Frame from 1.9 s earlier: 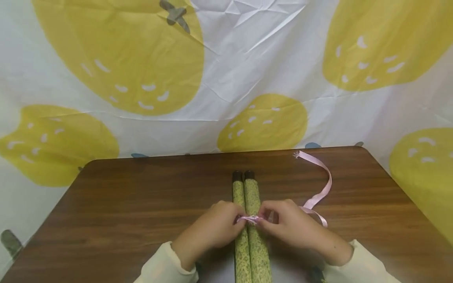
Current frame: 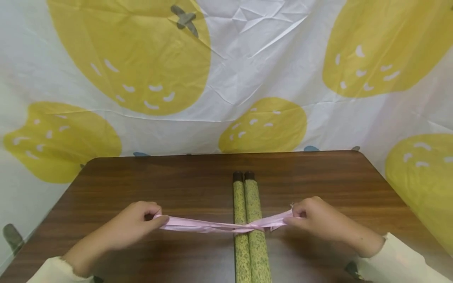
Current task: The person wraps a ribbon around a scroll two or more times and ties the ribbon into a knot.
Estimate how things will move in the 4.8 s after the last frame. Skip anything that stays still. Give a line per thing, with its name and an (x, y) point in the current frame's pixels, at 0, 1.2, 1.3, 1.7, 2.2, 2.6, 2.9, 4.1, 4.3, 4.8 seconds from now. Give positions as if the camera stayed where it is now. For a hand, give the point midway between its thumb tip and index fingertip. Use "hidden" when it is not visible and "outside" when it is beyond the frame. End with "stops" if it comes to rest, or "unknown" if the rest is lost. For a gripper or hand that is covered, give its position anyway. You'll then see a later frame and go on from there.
left hand: (162, 216) (121, 220) (121, 222) (126, 226) (154, 224) (204, 226) (217, 232) (223, 228) (230, 225) (242, 224)
right hand: (285, 218) (322, 214) (324, 215) (323, 220) (320, 224) (330, 217) (339, 227) (347, 231) (336, 217) (299, 185)

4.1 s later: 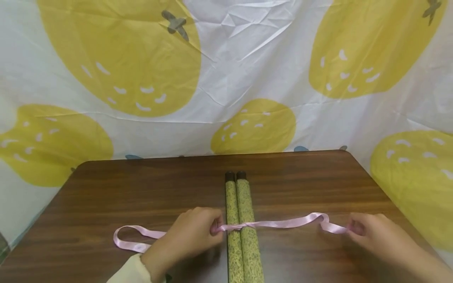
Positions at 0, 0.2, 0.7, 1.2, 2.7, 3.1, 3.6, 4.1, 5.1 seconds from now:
left hand: (215, 226) (222, 223) (234, 221) (238, 218) (234, 214) (232, 212) (234, 213) (221, 201) (234, 195)
right hand: (334, 226) (324, 213) (288, 183) (251, 175) (235, 190) (237, 203) (234, 210) (238, 208) (239, 211)

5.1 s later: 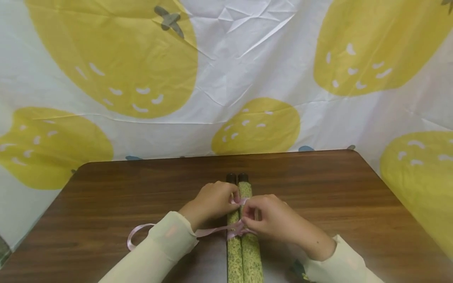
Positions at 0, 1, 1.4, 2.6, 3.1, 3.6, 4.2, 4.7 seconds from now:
left hand: (234, 198) (197, 210) (188, 235) outside outside (252, 256) (237, 221) (234, 221)

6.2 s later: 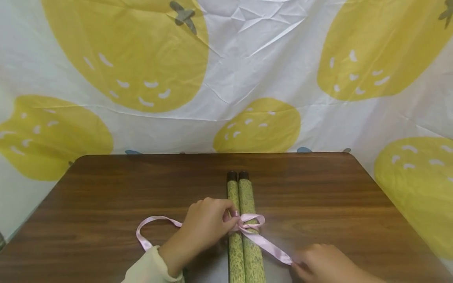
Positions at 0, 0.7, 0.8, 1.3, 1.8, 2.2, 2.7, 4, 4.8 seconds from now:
left hand: (234, 213) (229, 213) (228, 214) (222, 219) (220, 222) (233, 216) (241, 225) (238, 217) (237, 217)
right hand: (290, 261) (312, 255) (315, 254) (320, 246) (324, 244) (314, 241) (261, 219) (250, 212) (250, 212)

